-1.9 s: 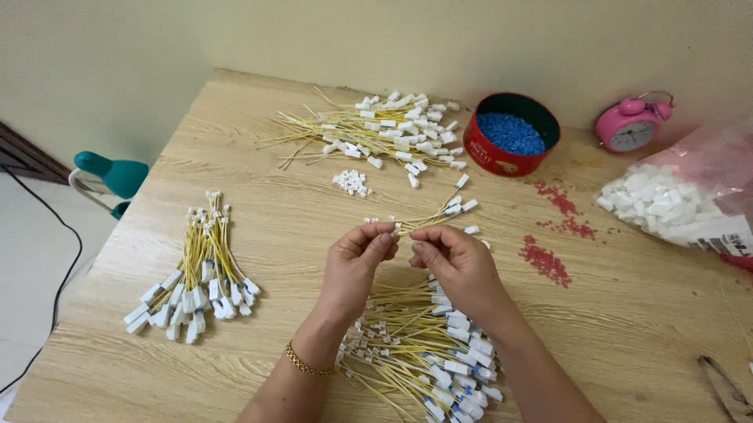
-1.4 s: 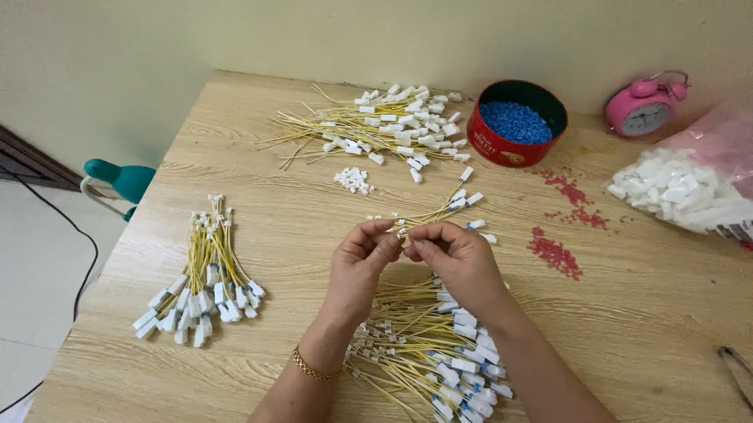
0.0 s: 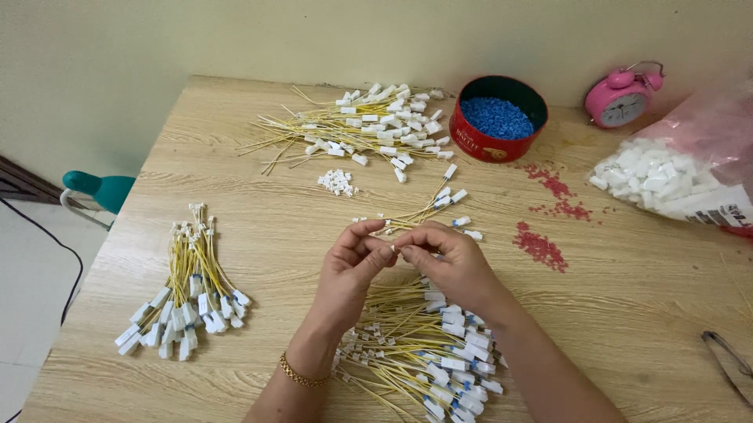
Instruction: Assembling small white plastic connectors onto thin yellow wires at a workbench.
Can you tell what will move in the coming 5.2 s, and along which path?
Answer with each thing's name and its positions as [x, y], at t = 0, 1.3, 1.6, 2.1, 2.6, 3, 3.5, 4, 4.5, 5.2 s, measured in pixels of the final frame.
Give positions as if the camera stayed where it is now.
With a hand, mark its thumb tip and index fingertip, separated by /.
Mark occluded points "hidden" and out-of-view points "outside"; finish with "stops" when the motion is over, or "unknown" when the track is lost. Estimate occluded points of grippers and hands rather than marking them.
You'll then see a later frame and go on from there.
yellow wire with white connectors: hidden [408, 226] [412, 225] [408, 224] [406, 227] [404, 234] [397, 226] [397, 220] [394, 217] [408, 223]
left hand: [385, 250]/[383, 226] [359, 237]/[359, 218] [401, 226]/[395, 210] [374, 220]/[371, 216] [380, 214]/[382, 209] [374, 221]/[382, 214] [379, 217]/[385, 210] [378, 216]/[386, 208] [378, 215]/[378, 199] [391, 224]/[390, 204]
right hand: [404, 252]/[399, 248] [517, 241]/[529, 232] [531, 231]/[538, 230] [519, 240]/[523, 237] [513, 229]/[519, 229] [465, 215]/[464, 207] [410, 220]/[408, 212] [414, 217]/[409, 212] [404, 225]/[399, 217] [402, 229]/[405, 221]

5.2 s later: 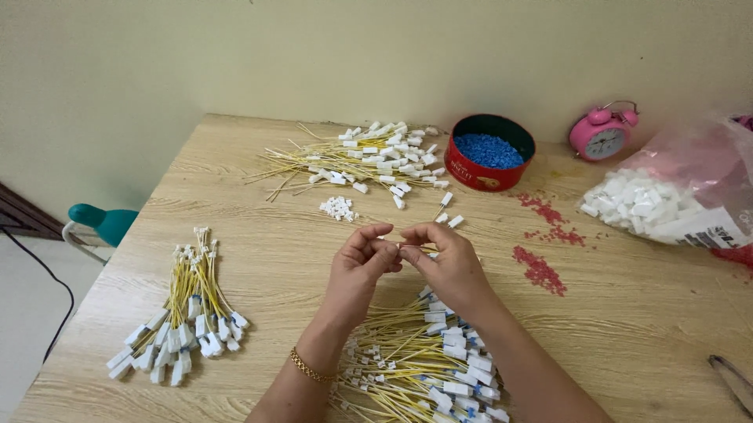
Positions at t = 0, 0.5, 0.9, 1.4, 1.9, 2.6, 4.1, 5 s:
yellow wire with white connectors: [407, 246] [408, 250] [409, 251] [398, 309] hidden hidden hidden hidden
yellow wire with white connectors: hidden hidden hidden [408, 248] [401, 245] [415, 248] [393, 259] [403, 266]
left hand: [391, 247]/[390, 229] [389, 248]/[389, 229] [396, 247]/[398, 227] [385, 251]/[385, 242] [366, 242]/[364, 242] [386, 253]/[391, 242] [382, 258]/[380, 241] [386, 269]/[387, 246]
right hand: [401, 251]/[404, 244] [408, 254]/[402, 249] [409, 253]/[406, 249] [418, 310]/[417, 303] [538, 261]/[537, 255] [516, 254]/[524, 253] [396, 264]/[394, 257] [402, 268]/[398, 266]

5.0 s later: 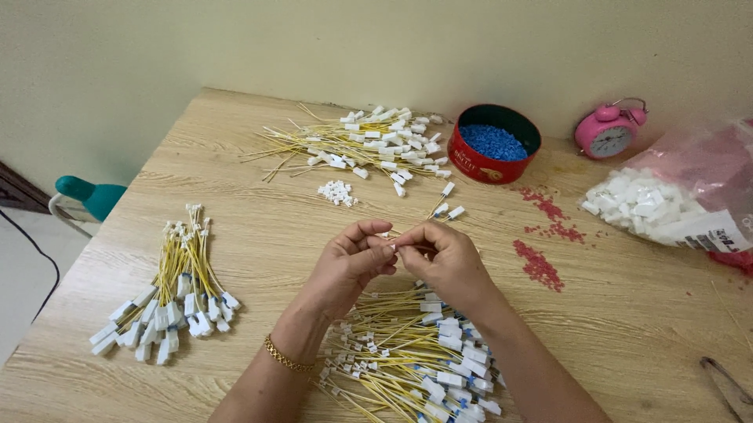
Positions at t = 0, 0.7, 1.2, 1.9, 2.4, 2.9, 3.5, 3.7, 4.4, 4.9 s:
yellow wire with white connectors: [404, 248] [394, 287] hidden hidden hidden hidden hidden hidden hidden hidden
yellow wire with white connectors: [435, 236] [435, 236] [429, 237] [428, 236] [419, 239] [418, 239] [391, 241] [393, 242] [400, 239] [403, 240]
left hand: [387, 249]/[388, 228] [360, 264]/[368, 263] [394, 228]/[388, 225] [393, 225]/[389, 216] [379, 235]/[380, 235] [382, 236]/[385, 235] [380, 236]/[384, 231] [382, 236]/[387, 232] [385, 237]/[382, 220] [389, 241]/[387, 222]
right hand: [404, 249]/[399, 248] [421, 277]/[423, 273] [537, 246]/[532, 237] [514, 243]/[520, 245] [502, 233]/[507, 229] [487, 226]/[493, 226] [414, 238]/[404, 235] [413, 237]/[405, 232] [404, 245]/[400, 237] [402, 241]/[403, 230]

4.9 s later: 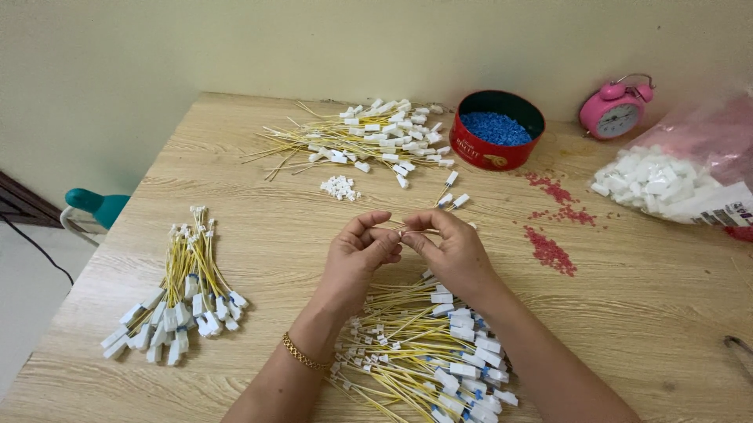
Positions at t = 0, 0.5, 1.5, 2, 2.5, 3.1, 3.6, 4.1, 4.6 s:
yellow wire with white connectors: [428, 228] [428, 228] [428, 228] [428, 228] [412, 218] [407, 222] [406, 233] stops
left hand: [392, 235]/[389, 217] [388, 234]/[385, 213] [352, 265]/[361, 256] [370, 235]/[370, 229] [382, 216]/[382, 218] [389, 216]/[395, 218] [388, 226]/[394, 224] [393, 231]/[393, 226] [394, 233]/[394, 226]
right hand: [405, 235]/[406, 224] [411, 240]/[402, 236] [514, 226]/[520, 222] [513, 204]/[523, 205] [466, 201]/[459, 199] [433, 220]/[425, 215] [414, 233]/[413, 226] [411, 240]/[406, 233] [407, 240]/[406, 236]

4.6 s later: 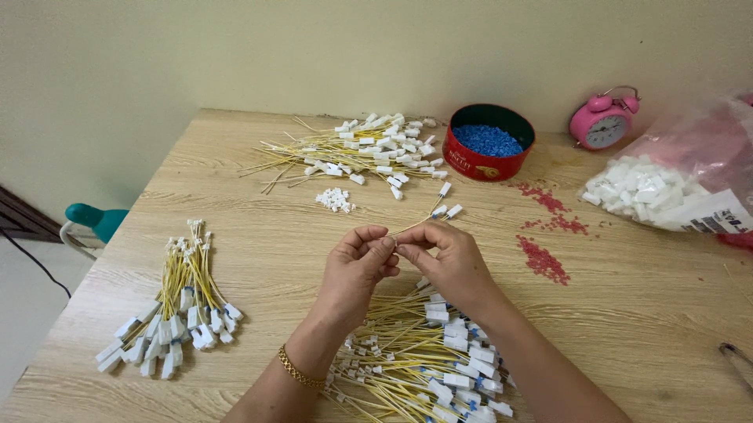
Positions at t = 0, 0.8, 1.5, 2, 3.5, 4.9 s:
yellow wire with white connectors: [398, 244] [398, 245] [398, 279] stops
yellow wire with white connectors: [412, 226] [412, 226] [412, 226] [408, 221] [388, 245] [395, 249]
left hand: [386, 241]/[387, 234] [389, 242]/[389, 228] [366, 241]/[360, 228] [370, 231]/[364, 226] [373, 241]/[376, 232] [382, 247]/[383, 228]
right hand: [399, 248]/[398, 244] [404, 250]/[398, 243] [529, 226]/[532, 224] [513, 237]/[521, 237] [404, 241]/[398, 235] [397, 252]/[392, 245]

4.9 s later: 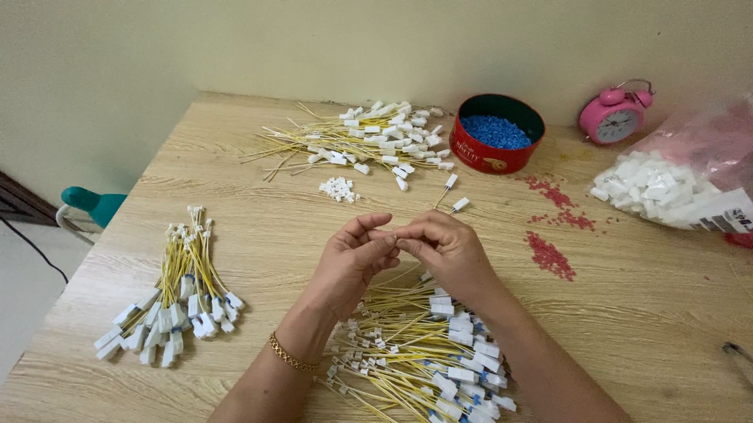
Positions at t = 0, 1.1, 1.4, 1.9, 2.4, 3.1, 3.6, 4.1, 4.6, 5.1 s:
yellow wire with white connectors: [442, 219] [442, 219] [442, 219] [434, 219] [427, 221] [403, 227] [408, 233] [410, 238] hidden hidden
left hand: [388, 237]/[388, 218] [356, 275]/[363, 265] [370, 280]/[369, 272] [392, 228]/[387, 226] [389, 220]/[392, 217] [383, 226]/[380, 210] [387, 231]/[385, 213] [391, 236]/[390, 216] [382, 247]/[388, 237] [375, 258]/[375, 249]
right hand: [403, 243]/[397, 236] [525, 225]/[527, 230] [516, 233]/[521, 234] [531, 211]/[537, 217] [476, 222]/[471, 212] [401, 227]/[400, 220] [403, 236]/[403, 233] [410, 238]/[403, 236] [469, 201]/[462, 198] [528, 216]/[530, 216]

